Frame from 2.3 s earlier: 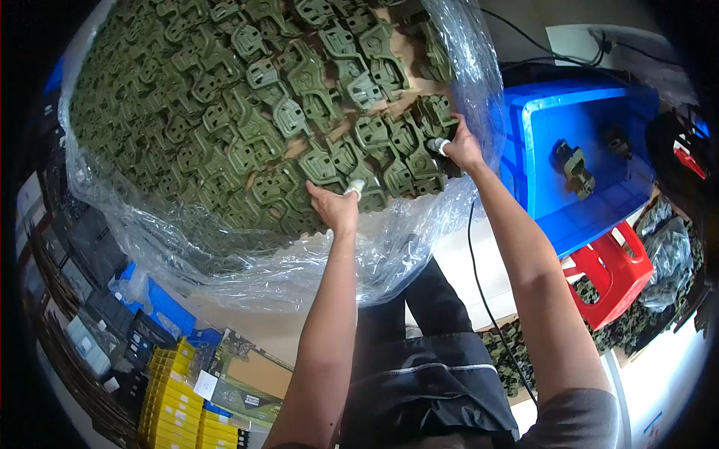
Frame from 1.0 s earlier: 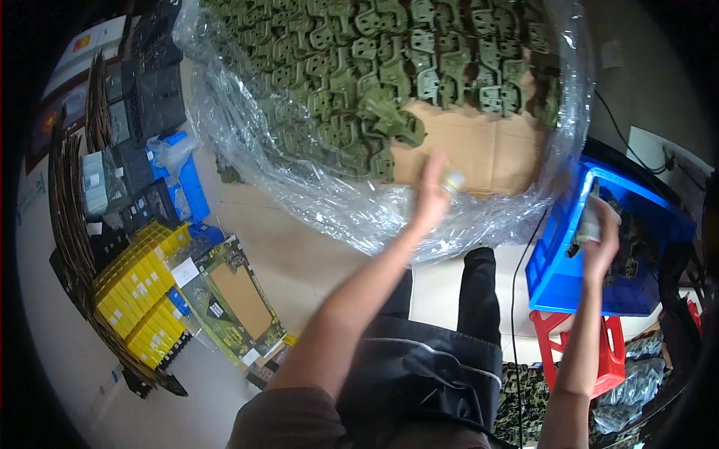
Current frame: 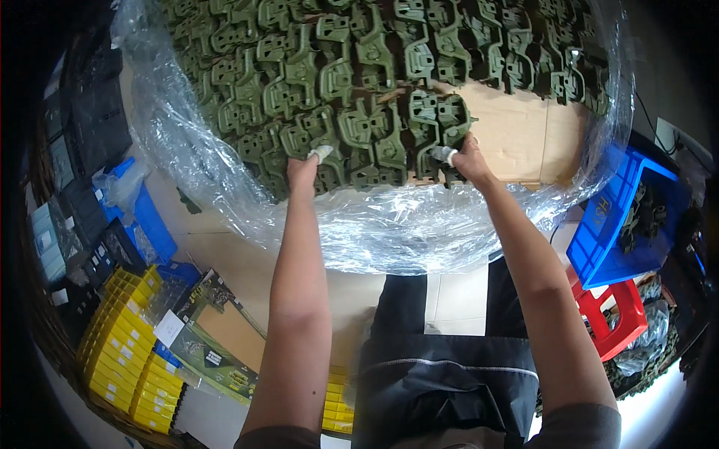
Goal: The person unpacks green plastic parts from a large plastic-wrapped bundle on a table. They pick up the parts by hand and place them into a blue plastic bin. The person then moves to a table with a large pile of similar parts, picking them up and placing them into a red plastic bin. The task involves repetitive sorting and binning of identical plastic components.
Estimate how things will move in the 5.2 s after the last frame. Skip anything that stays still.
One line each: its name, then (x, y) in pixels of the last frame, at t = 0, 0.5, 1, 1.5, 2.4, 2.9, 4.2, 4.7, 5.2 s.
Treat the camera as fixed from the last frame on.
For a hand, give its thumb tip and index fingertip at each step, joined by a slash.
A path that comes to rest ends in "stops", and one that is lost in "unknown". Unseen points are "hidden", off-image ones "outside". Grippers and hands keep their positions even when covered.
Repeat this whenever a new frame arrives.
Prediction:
bunch of green plastic parts: (376, 137) (545, 163) (637, 224) (654, 226) hidden hidden hidden hidden hidden
bunch of green plastic parts: hidden hidden hidden (301, 99) (250, 166) (254, 171) (644, 281) (641, 234) (641, 234)
left hand: (319, 151)/(309, 148) (388, 177)/(355, 165) (632, 222)/(617, 195) (375, 129)/(345, 103) (217, 172)/(188, 171) (215, 182)/(193, 177) (617, 278)/(614, 246) (646, 245)/(651, 203) (313, 164)/(294, 131)
right hand: (437, 149)/(452, 136) (580, 186)/(589, 154) (642, 240)/(643, 225) (589, 239)/(593, 214) (309, 166)/(319, 147) (293, 179)/(320, 154) (648, 308)/(656, 294) (608, 304)/(600, 289) (458, 337)/(451, 328)

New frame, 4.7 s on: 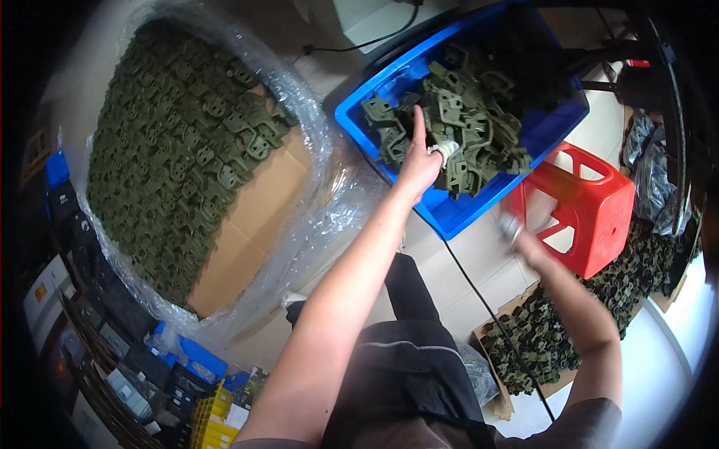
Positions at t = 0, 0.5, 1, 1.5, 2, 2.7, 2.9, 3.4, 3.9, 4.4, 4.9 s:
green plastic part: hidden hidden hidden hidden hidden (203, 293) (179, 286) (172, 260) hidden hidden hidden
bunch of green plastic parts: hidden hidden (164, 292) (164, 292) (164, 292) (164, 292) (164, 292) (176, 279) (161, 300) (204, 326) hidden
left hand: (450, 146)/(413, 106) (219, 277)/(203, 268) (193, 321)/(199, 324) (178, 305)/(166, 298) (204, 324)/(208, 319) (174, 297)/(167, 296) (178, 301)/(173, 301) (179, 282)/(177, 280) (164, 315)/(162, 314) (198, 330)/(180, 317) unknown
right hand: (502, 229)/(500, 216) (326, 339)/(326, 334) (210, 302)/(209, 297) (203, 308)/(202, 296) (196, 318)/(198, 313) (205, 303)/(205, 289) (186, 297)/(180, 285) (178, 273)/(178, 262) (175, 311)/(166, 292) (254, 374)/(230, 349) unknown

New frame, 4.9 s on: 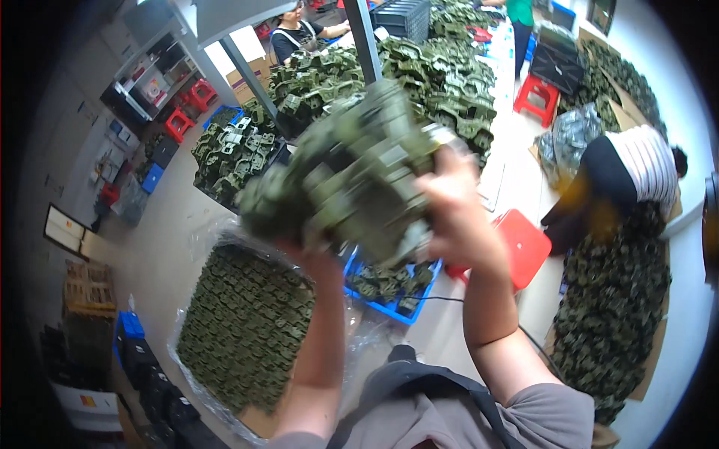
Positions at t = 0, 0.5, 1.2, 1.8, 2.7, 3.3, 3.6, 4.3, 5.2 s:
bunch of green plastic parts: (346, 177) (418, 30) (398, 57) hidden hidden hidden hidden hidden hidden
bunch of green plastic parts: hidden hidden hidden hidden hidden (296, 313) (296, 313) (305, 316) (401, 266)
left hand: (316, 227)/(286, 219) (400, 59)/(366, 67) (420, 113)/(391, 91) outside (343, 351)/(341, 336) (312, 395)/(304, 383) (310, 373)/(299, 368) (302, 337)/(288, 341) (405, 293)/(380, 292)
right hand: (410, 227)/(408, 192) (453, 21)/(445, 12) (426, 10)/(421, 7) (385, 106)/(362, 94) (545, 415)/(560, 391) (409, 336)/(393, 327) (321, 320)/(321, 314) (322, 303)/(326, 293) (440, 261)/(445, 247)

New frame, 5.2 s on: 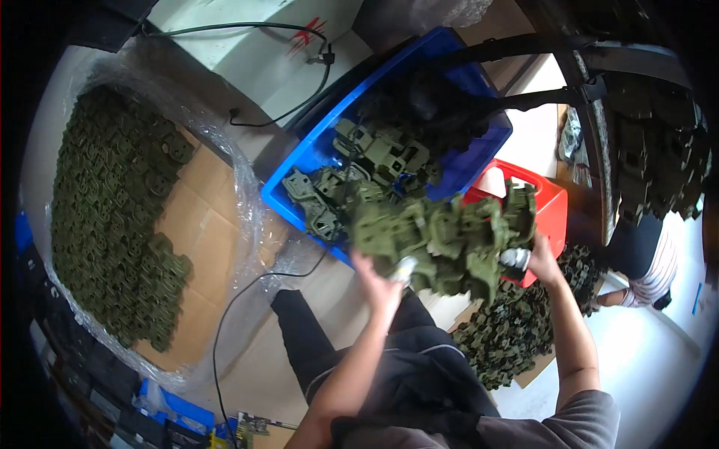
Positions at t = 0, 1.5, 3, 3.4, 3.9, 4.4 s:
bunch of green plastic parts: (160, 292) (181, 288) (274, 264) (396, 167) (384, 140) (372, 155)
left hand: (410, 266)/(358, 241) (172, 330)/(166, 324) (214, 345)/(187, 311) (435, 199)/(392, 175) (459, 151)/(439, 115) (364, 208)/(363, 177)
right hand: (503, 255)/(510, 225) (181, 260)/(193, 243) (341, 249)/(334, 232) (454, 143)/(469, 120) (478, 29)/(466, 22) (418, 156)/(430, 129)

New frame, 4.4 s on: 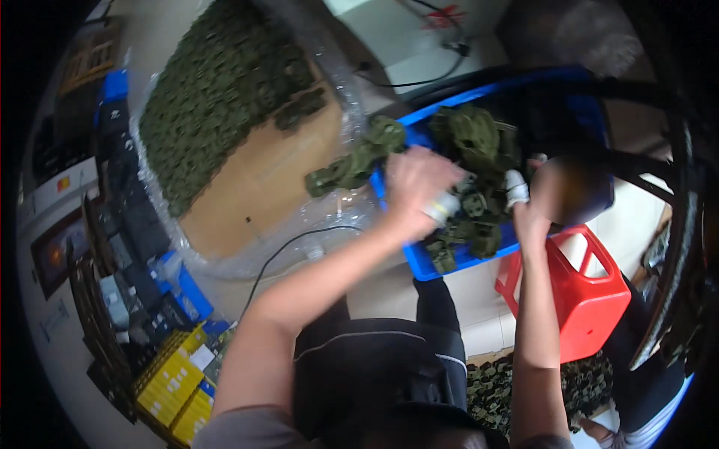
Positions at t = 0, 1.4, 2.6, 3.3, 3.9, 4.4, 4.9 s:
green plastic part: (299, 110) (295, 131) hidden hidden hidden hidden hidden
bunch of green plastic parts: hidden hidden hidden hidden (273, 94) (272, 102) (266, 127)
left hand: (444, 200)/(455, 170) (297, 151)/(289, 140) (604, 142)/(595, 143) (267, 126)/(266, 108) (258, 296)/(244, 290) (240, 122)/(224, 118) (239, 146)/(223, 136)
right hand: (513, 177)/(535, 156) (479, 252)/(490, 241) (603, 155)/(610, 143) (569, 135)/(575, 122) (516, 214)/(527, 198) (325, 66)/(326, 55) (316, 91)/(314, 84)

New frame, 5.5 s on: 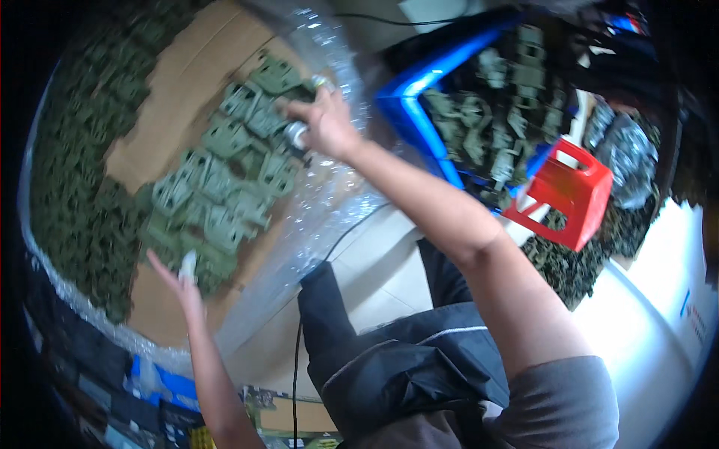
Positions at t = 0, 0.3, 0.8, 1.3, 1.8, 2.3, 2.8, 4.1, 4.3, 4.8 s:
bunch of green plastic parts: (225, 174) (430, 219) (537, 147) (536, 122) (514, 133) (514, 133) (514, 133) (514, 133) (514, 133) hidden
green plastic part: hidden hidden (536, 230) (536, 230) (481, 215) (498, 239) hidden hidden hidden hidden
black power cable: (337, 241) (337, 241) (337, 241) (337, 241) (337, 241) (392, 184) (294, 181) (370, 307) (377, 317) (377, 317)
green plastic part: hidden (156, 218) (156, 218) (156, 218) (156, 218) (156, 218) (156, 218) (156, 218) (156, 218) (150, 178)
bunch of green plastic parts: hidden hidden hidden hidden hidden hidden (106, 253) (106, 253) (106, 253) (126, 238)
left hand: (185, 261)/(151, 251) (321, 313)/(248, 287) (511, 164)/(495, 130) (511, 139)/(490, 117) (512, 184)/(489, 142) (421, 200)/(424, 171) (363, 149)/(377, 113) (207, 310)/(187, 301) (148, 296)/(131, 294) (120, 241)/(118, 245)
right hand: (302, 133)/(287, 110) (516, 203)/(524, 181) (575, 143)/(576, 130) (580, 128)/(582, 113) (481, 234)/(493, 218) (501, 247)/(505, 247) (529, 214)/(538, 207) (456, 103)/(426, 60) (195, 215)/(208, 194) (149, 148)/(155, 150)

